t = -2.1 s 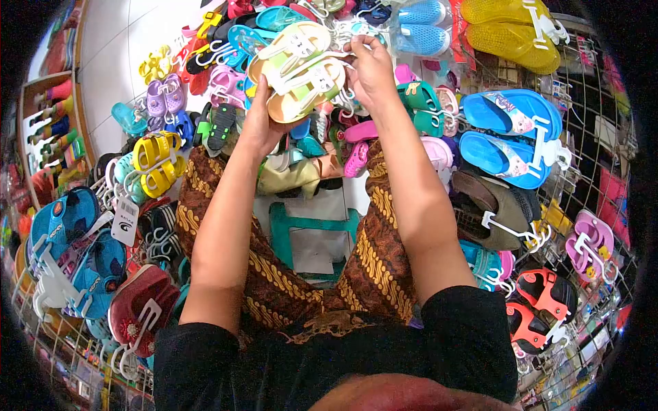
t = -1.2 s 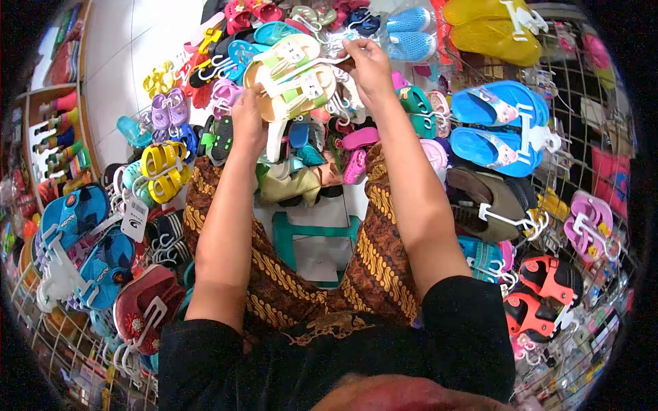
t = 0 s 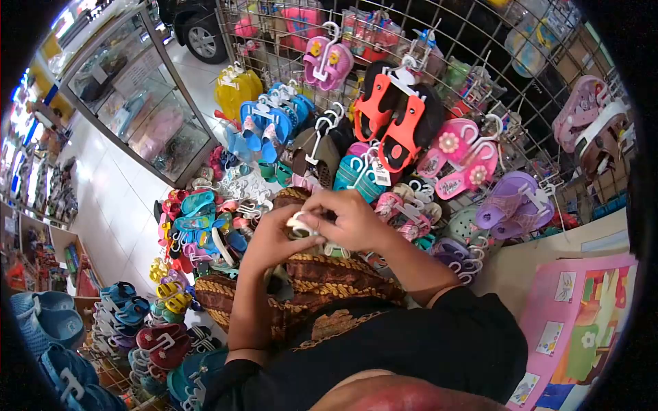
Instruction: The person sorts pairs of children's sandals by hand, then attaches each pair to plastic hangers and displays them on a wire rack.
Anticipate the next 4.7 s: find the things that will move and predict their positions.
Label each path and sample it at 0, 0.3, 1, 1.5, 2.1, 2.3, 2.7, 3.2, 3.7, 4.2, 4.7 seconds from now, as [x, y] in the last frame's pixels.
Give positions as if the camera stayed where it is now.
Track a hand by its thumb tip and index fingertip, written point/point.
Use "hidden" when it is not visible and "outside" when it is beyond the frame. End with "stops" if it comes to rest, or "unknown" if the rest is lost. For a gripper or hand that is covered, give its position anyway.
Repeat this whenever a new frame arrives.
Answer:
green bunny sandals with white hanger: [314, 234] [350, 264] [320, 95] [324, 59] [321, 72] stops
dark shoe with white sole: [224, 245] [224, 245] hidden hidden hidden hidden [219, 242] [214, 238] [215, 243] [211, 242] [206, 242]
left hand: [315, 240]/[309, 218] [347, 256]/[335, 243] [330, 64]/[315, 60] [319, 69]/[291, 52] [226, 151]/[221, 146] [211, 202]/[213, 205] [226, 229]/[225, 233] [214, 224]/[217, 231] [206, 232]/[208, 241] [199, 230]/[205, 239] [195, 221]/[198, 219]
right hand: [304, 220]/[308, 212] [339, 238]/[341, 231] [328, 123]/[338, 108] [324, 85]/[339, 76] [280, 219]/[279, 200] [272, 219]/[272, 202] [253, 210]/[258, 202] [244, 200]/[246, 197] [249, 230]/[247, 229] [241, 229]/[246, 226] [180, 200]/[183, 203]

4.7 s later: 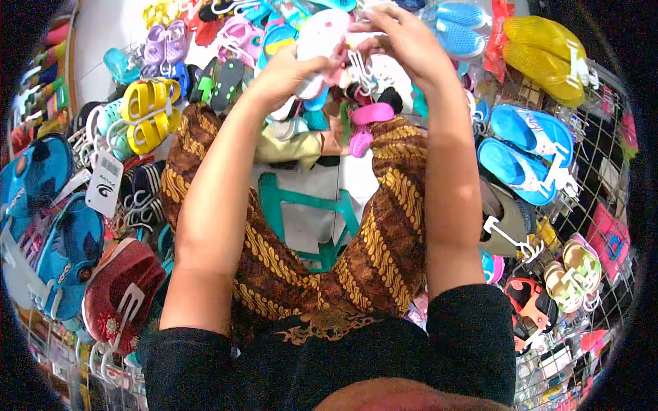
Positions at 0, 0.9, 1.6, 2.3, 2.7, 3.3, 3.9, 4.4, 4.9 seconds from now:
pink patterned child's flip-flop: [322, 46] [316, 21] [307, 38] [277, 33] [293, 42] [296, 30] [309, 25] [322, 24] [311, 36]
left hand: [333, 63]/[331, 54] [331, 43]/[333, 50] [300, 30]/[317, 45] [267, 32]/[278, 35] [288, 37]/[295, 52] [305, 40]/[306, 53] [301, 36]/[305, 53] [306, 33]/[312, 40] [311, 55]/[294, 32]
right hand: [369, 10]/[360, 18] [325, 56]/[328, 54] [313, 54]/[305, 69] [311, 48]/[309, 38] [304, 56]/[301, 37] [307, 55]/[309, 31] [312, 53]/[304, 37] [314, 48]/[307, 36] [319, 57]/[322, 29]

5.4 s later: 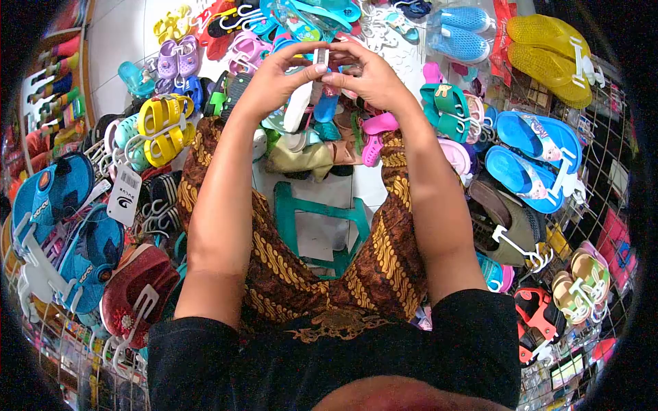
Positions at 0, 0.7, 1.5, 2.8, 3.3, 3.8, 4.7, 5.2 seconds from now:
pink patterned child's flip-flop: [321, 62] [325, 84] [332, 87] [325, 94] [323, 46] [327, 59] [269, 43] [274, 45]
left hand: [323, 68]/[322, 46] [322, 66]/[321, 40] [326, 69]/[328, 41] [324, 62]/[326, 45] [288, 42]/[288, 41] [330, 89]/[331, 76] [290, 61]/[285, 59] [296, 66]/[291, 63]
right hand: [327, 76]/[327, 52] [329, 62]/[327, 54] [327, 60]/[331, 56] [329, 62]/[329, 67] [342, 46]/[331, 48] [361, 46]/[354, 42] [452, 399]/[432, 390] [424, 396]/[422, 371]

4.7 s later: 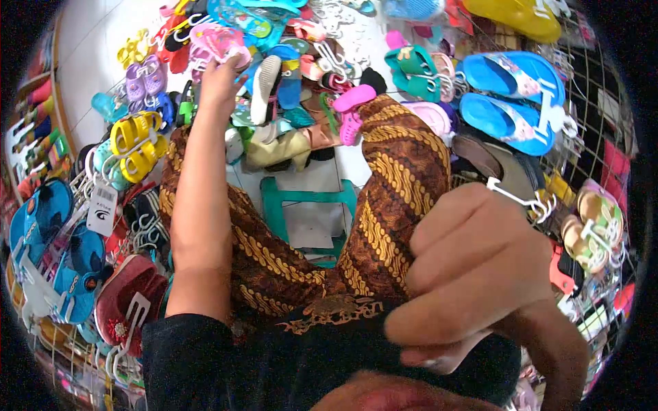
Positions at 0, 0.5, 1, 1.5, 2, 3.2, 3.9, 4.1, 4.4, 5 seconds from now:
pink patterned child's flip-flop: [219, 44] [223, 45] [263, 66] [261, 71] [266, 72] stops
coral child's shoe with yellow duck: hidden hidden hidden hidden [293, 126] [377, 274] [394, 276] [398, 281] [399, 284] [380, 308]
coral child's shoe with yellow duck: hidden hidden [308, 68] [309, 74] [379, 184] [412, 328] [434, 297] [432, 303] [433, 293] [406, 295]
left hand: [237, 54]/[234, 54] [243, 58]/[240, 56] [258, 68]/[230, 63] [253, 65]/[242, 65] [284, 70]/[301, 91] [402, 272]/[397, 256] [413, 262]/[420, 258] [418, 269]/[422, 261] [418, 273]/[422, 263] [397, 271]/[389, 252]
right hand: [441, 386]/[407, 376] [406, 382]/[400, 350] [313, 88]/[321, 76] [310, 95]/[325, 86] [414, 207]/[406, 181] [405, 340]/[412, 332] [408, 312]/[425, 302] [401, 319]/[421, 309] [388, 325]/[407, 318] [391, 337]/[398, 331]

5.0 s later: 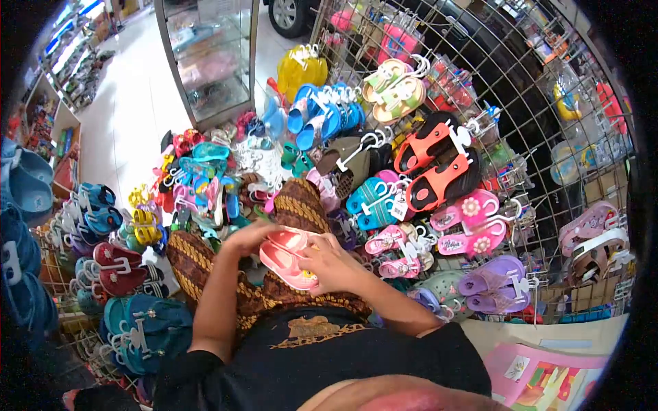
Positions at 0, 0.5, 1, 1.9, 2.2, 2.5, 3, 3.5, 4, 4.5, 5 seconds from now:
coral child's shoe with yellow duck: [287, 265] [292, 258] [271, 232] [272, 228] [243, 202] [201, 176] [193, 177] [208, 178] [207, 177] [204, 176] [211, 172]
coral child's shoe with yellow duck: [298, 242] [304, 232] [272, 204] [271, 201] [233, 178] [190, 156] [178, 166] [197, 164] [197, 164] [192, 164] [197, 160]
white plastic shoe hanger: hidden hidden hidden hidden hidden hidden hidden hidden [265, 168] [214, 123] [195, 162]
left hand: [280, 228]/[284, 233] [285, 217]/[283, 223] [259, 203]/[274, 205] [256, 201]/[272, 201] [220, 182]/[239, 180] [183, 163]/[196, 156] [168, 172]/[177, 170] [182, 167]/[190, 175] [182, 168]/[191, 174] [178, 167]/[186, 173] [184, 167]/[192, 169]
right hand: [312, 289]/[302, 267] [316, 278]/[305, 253] [417, 70]/[423, 71] [378, 116]/[397, 108] [285, 230]/[294, 201] [282, 205]/[288, 181] [271, 177]/[285, 176] [269, 187]/[274, 189] [261, 180]/[267, 173] [230, 126]/[229, 128] [210, 144]/[207, 150]

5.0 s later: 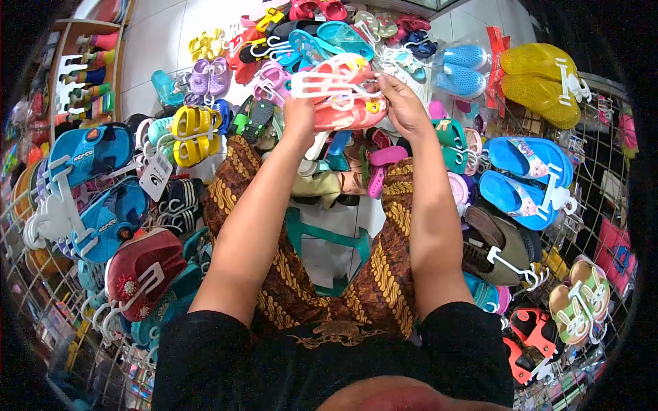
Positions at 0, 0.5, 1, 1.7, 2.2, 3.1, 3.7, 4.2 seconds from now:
coral child's shoe with yellow duck: [347, 113] [349, 123] [356, 119] [352, 115] [349, 109] [350, 117] [351, 99] [351, 88]
coral child's shoe with yellow duck: [334, 75] [330, 80] [350, 82] [340, 78] [336, 74] [344, 75] [327, 60] [327, 61]
white plastic shoe hanger: [331, 86] [324, 108] [341, 81] [341, 96] [337, 91] [329, 99] [441, 98] [392, 141]
left hand: [304, 77]/[315, 81] [303, 77]/[331, 81] [323, 85]/[341, 92] [324, 88]/[334, 90] [309, 76]/[325, 83] [324, 89]/[318, 82] [295, 79]/[311, 76] [301, 77]/[321, 75]
right hand: [379, 78]/[365, 76] [370, 92]/[360, 96] [384, 82]/[370, 86] [383, 90]/[372, 88] [385, 82]/[378, 80] [367, 82]/[361, 78] [445, 76]/[436, 77] [370, 79]/[368, 96]

